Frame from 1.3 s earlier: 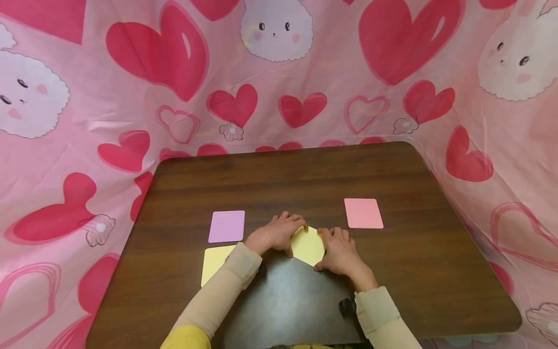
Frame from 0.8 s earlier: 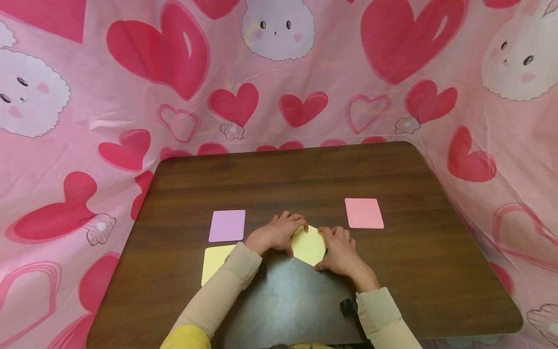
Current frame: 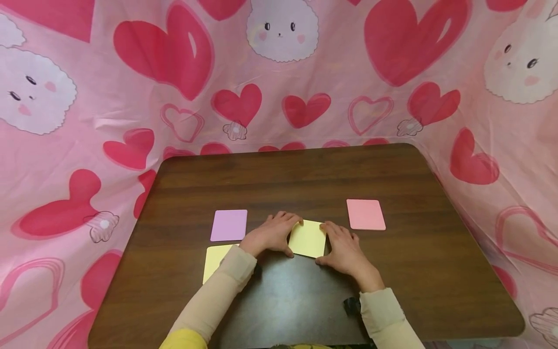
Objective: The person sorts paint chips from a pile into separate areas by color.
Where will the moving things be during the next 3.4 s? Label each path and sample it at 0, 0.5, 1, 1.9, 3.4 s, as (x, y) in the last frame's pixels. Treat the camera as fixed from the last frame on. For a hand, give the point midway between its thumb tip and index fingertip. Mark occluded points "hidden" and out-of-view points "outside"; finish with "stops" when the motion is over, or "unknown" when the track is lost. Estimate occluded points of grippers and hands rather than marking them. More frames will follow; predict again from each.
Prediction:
pale yellow square paint chip: (307, 238) (308, 232) (298, 221) (247, 229) (221, 263)
left hand: (299, 242) (298, 237) (288, 227) (233, 238) (209, 271)
right hand: (319, 245) (321, 239) (310, 229) (259, 236) (231, 272)

